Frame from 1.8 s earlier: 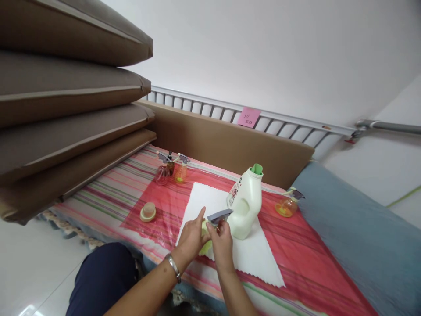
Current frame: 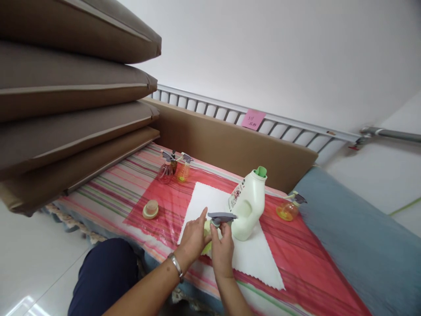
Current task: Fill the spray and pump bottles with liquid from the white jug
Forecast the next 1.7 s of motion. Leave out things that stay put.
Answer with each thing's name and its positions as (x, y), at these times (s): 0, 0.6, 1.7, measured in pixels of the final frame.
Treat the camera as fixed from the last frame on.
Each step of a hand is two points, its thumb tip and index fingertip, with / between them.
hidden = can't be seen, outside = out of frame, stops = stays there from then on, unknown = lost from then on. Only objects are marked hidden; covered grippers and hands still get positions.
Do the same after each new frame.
right hand: (213, 224)/(216, 220) (221, 226)/(210, 205) (222, 219)/(218, 218)

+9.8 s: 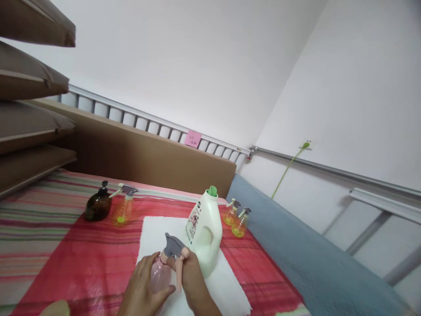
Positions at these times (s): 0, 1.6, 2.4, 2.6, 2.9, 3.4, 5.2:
clear pink bottle: (160, 275) (160, 272) (162, 273) (165, 278) (164, 288) (165, 279) (158, 276)
grey spray head with pink trigger: (174, 247) (175, 242) (198, 217) (195, 196) (151, 241) (136, 255) (136, 255)
left hand: (167, 282)/(160, 255) (170, 284)/(160, 253) (172, 294)/(162, 256) (175, 305)/(167, 262) outside/(167, 266) (165, 302)/(165, 261) (164, 301)/(159, 256)
right hand: (166, 254)/(167, 255) (165, 257)/(170, 241) (186, 222)/(184, 220) (179, 209)/(180, 209) (149, 252)/(151, 247) (180, 249)/(181, 245) unknown

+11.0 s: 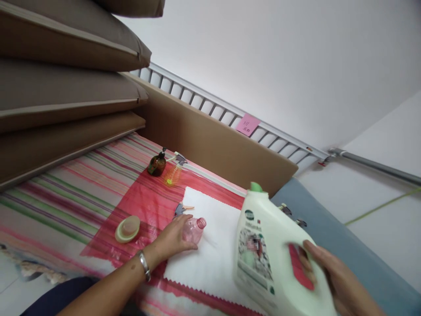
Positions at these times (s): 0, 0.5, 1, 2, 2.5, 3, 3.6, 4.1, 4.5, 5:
clear pink bottle: (193, 231) (192, 233) (193, 234) (191, 238) (194, 234) (195, 235) (193, 235) (192, 235) (188, 232) (184, 241)
grey spray head with pink trigger: (180, 210) (180, 210) (180, 210) (198, 192) (262, 199) (214, 214) (208, 215) (206, 216) (204, 214) (203, 210)
white jug with green spout: (276, 259) (242, 209) (235, 209) stops
left hand: (195, 249)/(195, 218) (194, 247)/(192, 217) (194, 255)/(192, 219) (185, 255)/(189, 220) (193, 255)/(192, 218) (193, 257)/(192, 219) (193, 257)/(192, 218) (193, 256)/(192, 219) (192, 233)/(196, 212) (205, 215)/(210, 206)
right hand: (300, 242)/(306, 264) (251, 212)/(249, 220) (249, 222)/(252, 223) (197, 196)/(200, 199) (251, 205)/(253, 201) (208, 218)/(211, 214) (203, 220)/(207, 209) (201, 221)/(205, 210) (199, 220)/(202, 209) (198, 220)/(199, 214)

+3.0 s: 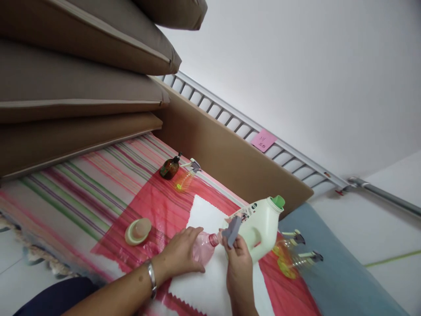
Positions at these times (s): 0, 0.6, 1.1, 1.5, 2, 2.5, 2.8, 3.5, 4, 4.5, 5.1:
clear pink bottle: (204, 248) (202, 248) (200, 248) (199, 245) (194, 255) stops
grey spray head with pink trigger: (232, 231) (223, 231) (221, 232) (220, 229) (220, 225) (221, 227) (220, 229) (221, 233) (222, 233) stops
left hand: (203, 274)/(203, 231) (202, 274)/(202, 230) (202, 273)/(202, 231) (205, 247)/(210, 225) (223, 231)/(227, 221) (221, 235)/(229, 222) (221, 237)/(230, 223) (221, 241)/(235, 230) stops
right hand: (225, 235)/(226, 230) (218, 235)/(221, 224) (216, 236)/(218, 224) (214, 234)/(216, 223) (212, 234)/(212, 228) (212, 236)/(212, 228) (210, 238)/(212, 227) (209, 239)/(212, 226) stops

